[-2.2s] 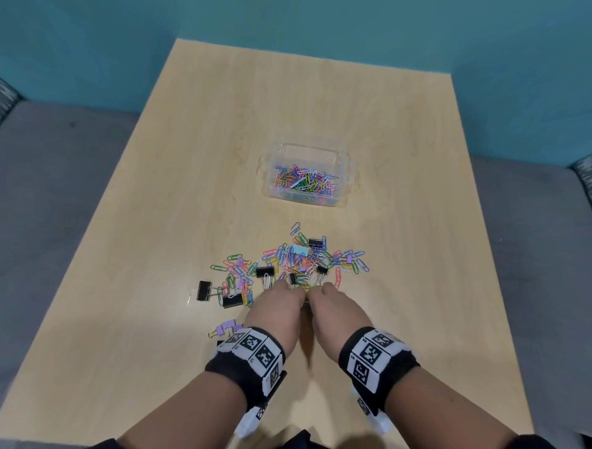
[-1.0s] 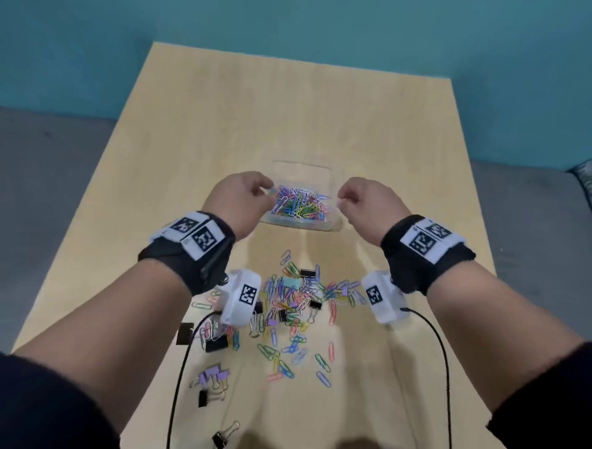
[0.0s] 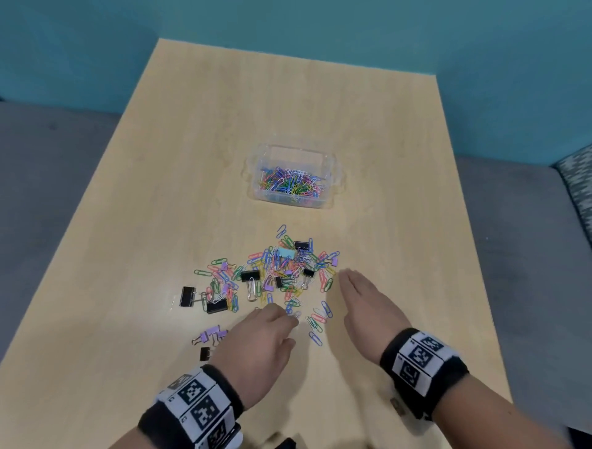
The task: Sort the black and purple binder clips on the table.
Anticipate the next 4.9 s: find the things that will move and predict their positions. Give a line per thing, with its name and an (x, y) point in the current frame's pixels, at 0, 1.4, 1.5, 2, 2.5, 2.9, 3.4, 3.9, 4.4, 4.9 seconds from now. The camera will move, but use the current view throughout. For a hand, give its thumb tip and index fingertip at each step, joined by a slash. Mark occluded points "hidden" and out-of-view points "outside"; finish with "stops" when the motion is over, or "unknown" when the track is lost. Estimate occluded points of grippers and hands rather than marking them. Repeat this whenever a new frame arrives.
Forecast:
medium black binder clip: (302, 245) (302, 245) (302, 245) (302, 245) (302, 245) (302, 245) (302, 245) (308, 251) (317, 249) (323, 253)
small black binder clip: (308, 273) (308, 273) (309, 273) (335, 280) (362, 288) stops
small black binder clip: (279, 282) hidden hidden hidden (340, 365) (332, 364) stops
left hand: (291, 339)/(299, 324) (273, 323)/(279, 290) (266, 315)/(276, 294) (259, 304)/(274, 291) (323, 386)/(325, 368) (268, 357)/(272, 322) (289, 340)/(296, 305) (286, 336)/(294, 315) (285, 343)/(294, 315) (272, 312)/(280, 288)
right hand: (357, 307)/(343, 265) (323, 326)/(317, 291) (324, 316)/(311, 281) (329, 295)/(323, 285) (352, 332)/(346, 326) (326, 330)/(321, 314) (321, 289)/(308, 254) (321, 300)/(304, 271) (332, 273)/(319, 255) (324, 301)/(302, 276)

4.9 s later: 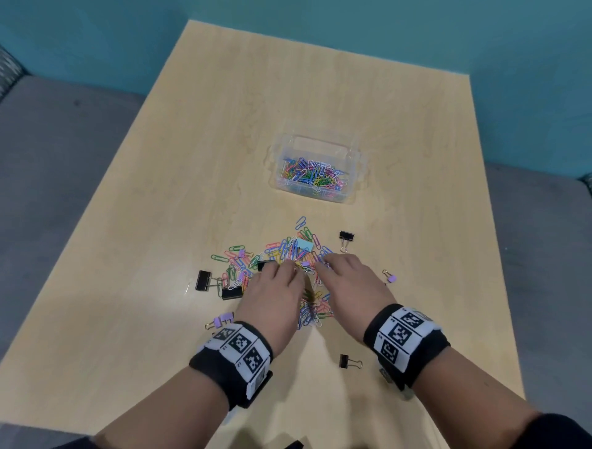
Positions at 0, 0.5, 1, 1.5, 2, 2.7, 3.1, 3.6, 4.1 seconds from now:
small purple binder clip: (285, 278) (285, 278) (285, 278) (285, 278) (285, 278) (285, 278) (273, 311) (253, 336) hidden
pile of colored paper clips: (304, 268) (309, 273) (310, 276) (310, 288) (297, 282) (291, 276) (299, 277) (297, 273) (293, 257)
left hand: (287, 303)/(296, 280) (287, 308)/(294, 287) (292, 305)/(296, 283) (288, 309)/(294, 286) (283, 337)/(289, 312) (251, 332)/(261, 312) (241, 349)/(267, 317) (227, 364)/(241, 342) (248, 319)/(261, 291)
right hand: (341, 297)/(320, 270) (341, 285)/(330, 260) (331, 277)/(318, 239) (338, 291)/(318, 257) (323, 306)/(306, 284) (320, 316)/(301, 296) (324, 345)/(302, 311) (309, 338)/(286, 310) (297, 304)/(275, 267)

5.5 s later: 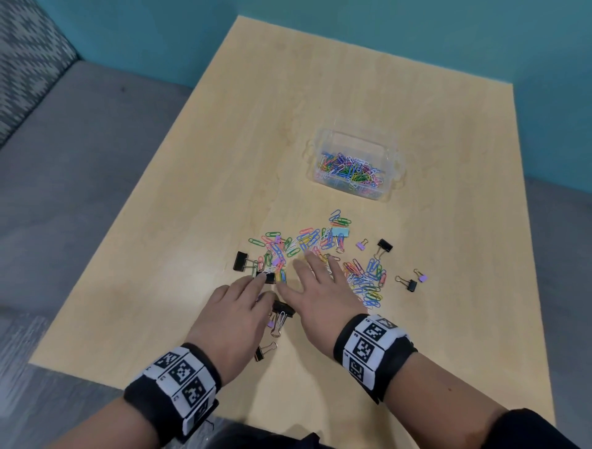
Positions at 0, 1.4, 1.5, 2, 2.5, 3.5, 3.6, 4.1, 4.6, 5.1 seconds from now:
large black binder clip: (240, 261) (240, 261) (240, 261) (240, 261) (240, 261) (238, 263) (229, 263) stops
large black binder clip: (267, 278) (245, 290) (246, 289) (248, 293) (238, 284) (226, 296) stops
left hand: (260, 321)/(263, 301) (235, 317)/(242, 297) (233, 315)/(240, 298) (242, 308)/(240, 301) (241, 295)/(234, 293) (229, 274)/(227, 273) (222, 276)/(220, 274) (265, 272)/(286, 260) (250, 267)/(268, 254) (237, 285)/(259, 285)
right hand: (308, 307)/(279, 277) (285, 321)/(265, 288) (287, 321)/(264, 285) (287, 326)/(269, 293) (281, 300)/(277, 291) (242, 315)/(253, 286) (248, 316)/(259, 284) (265, 330)/(274, 301) (275, 315)/(282, 283) (282, 288)/(265, 253)

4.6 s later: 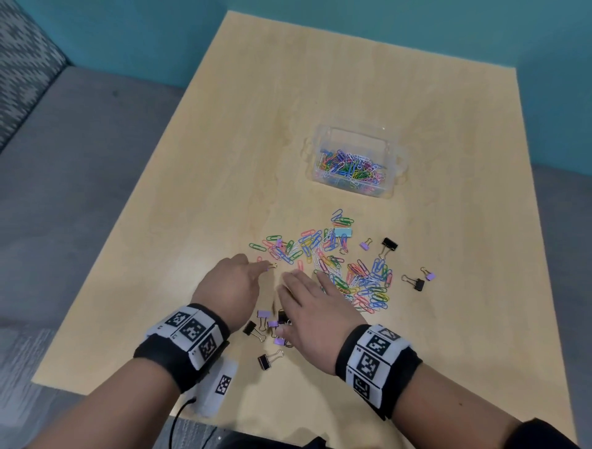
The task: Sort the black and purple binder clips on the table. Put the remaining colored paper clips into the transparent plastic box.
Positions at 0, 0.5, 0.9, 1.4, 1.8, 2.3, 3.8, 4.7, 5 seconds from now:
small purple binder clip: (278, 243) (278, 243) (279, 243) (280, 243) (280, 242) (262, 224) (237, 235) stops
pile of colored paper clips: (352, 274) (352, 274) (352, 274) (352, 274) (352, 274) (352, 274) (350, 282) (342, 282) (342, 282)
left hand: (251, 274)/(270, 259) (239, 293)/(262, 292) (258, 261)/(281, 237) (263, 258)/(285, 235) (272, 243)/(277, 243) (257, 223)/(254, 227) (325, 282)/(313, 247) (334, 222)/(342, 223) (336, 234)/(345, 226)
right hand: (279, 323)/(286, 289) (285, 294)/(266, 258) (300, 301)/(283, 262) (303, 299)/(284, 262) (302, 302)/(287, 268) (310, 304)/(296, 277) (406, 318)/(387, 285) (368, 291)/(358, 263) (361, 266)/(355, 244)

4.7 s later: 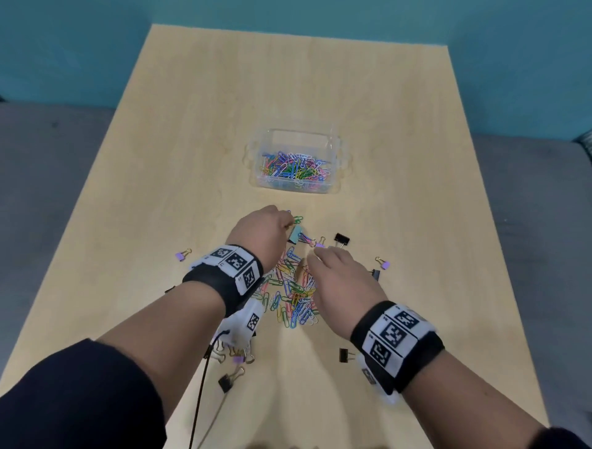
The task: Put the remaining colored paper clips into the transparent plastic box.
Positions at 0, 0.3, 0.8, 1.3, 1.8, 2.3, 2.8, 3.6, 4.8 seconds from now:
light blue binder clip: (296, 235) (296, 235) (284, 238) (251, 236) (220, 235) stops
small purple binder clip: (320, 244) (320, 244) (320, 244) (320, 244) (320, 244) (325, 231) (329, 220) stops
pile of colored paper clips: (294, 288) (294, 288) (294, 288) (276, 275) (280, 278) (294, 283) (294, 283) (295, 284) (294, 279)
left hand: (280, 227)/(290, 225) (285, 238)/(294, 228) (278, 242)/(279, 239) (235, 251)/(238, 243) (254, 266)/(266, 240) (255, 270)/(270, 240) (272, 282)/(289, 265) (241, 261)/(258, 238) (271, 264)/(276, 257)
right hand: (321, 291)/(310, 265) (313, 267)/(306, 245) (342, 266)/(331, 254) (305, 263)/(288, 239) (301, 293)/(289, 257) (325, 267)/(315, 250) (315, 303)/(299, 271) (345, 278)/(334, 254) (319, 262)/(321, 258)

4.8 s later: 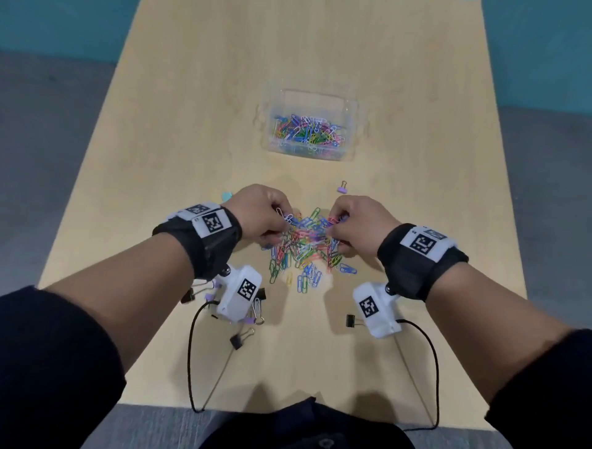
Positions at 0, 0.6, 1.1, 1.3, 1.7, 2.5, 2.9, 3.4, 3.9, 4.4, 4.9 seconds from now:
large black binder clip: (261, 294) (261, 294) (261, 294) (261, 294) (259, 295) (254, 297) (260, 293) (225, 284) (185, 293) hidden hidden
left hand: (282, 231)/(288, 224) (292, 123)/(304, 111) (218, 245)/(230, 243) (216, 310)/(221, 307) (274, 284)/(259, 281) (238, 285)/(250, 285) (262, 299)/(250, 287) (224, 289)/(217, 285) (174, 309)/(174, 310) (212, 318)/(214, 313) (289, 269)/(296, 228)
right hand: (331, 231)/(333, 227) (325, 123)/(323, 116) (307, 255)/(299, 250) (292, 328)/(284, 321) (292, 343)/(288, 342) (296, 342)/(287, 331) (290, 327)/(287, 323) (293, 333)/(284, 320) (276, 330)/(268, 306) (298, 312)/(285, 281) (309, 274)/(321, 230)

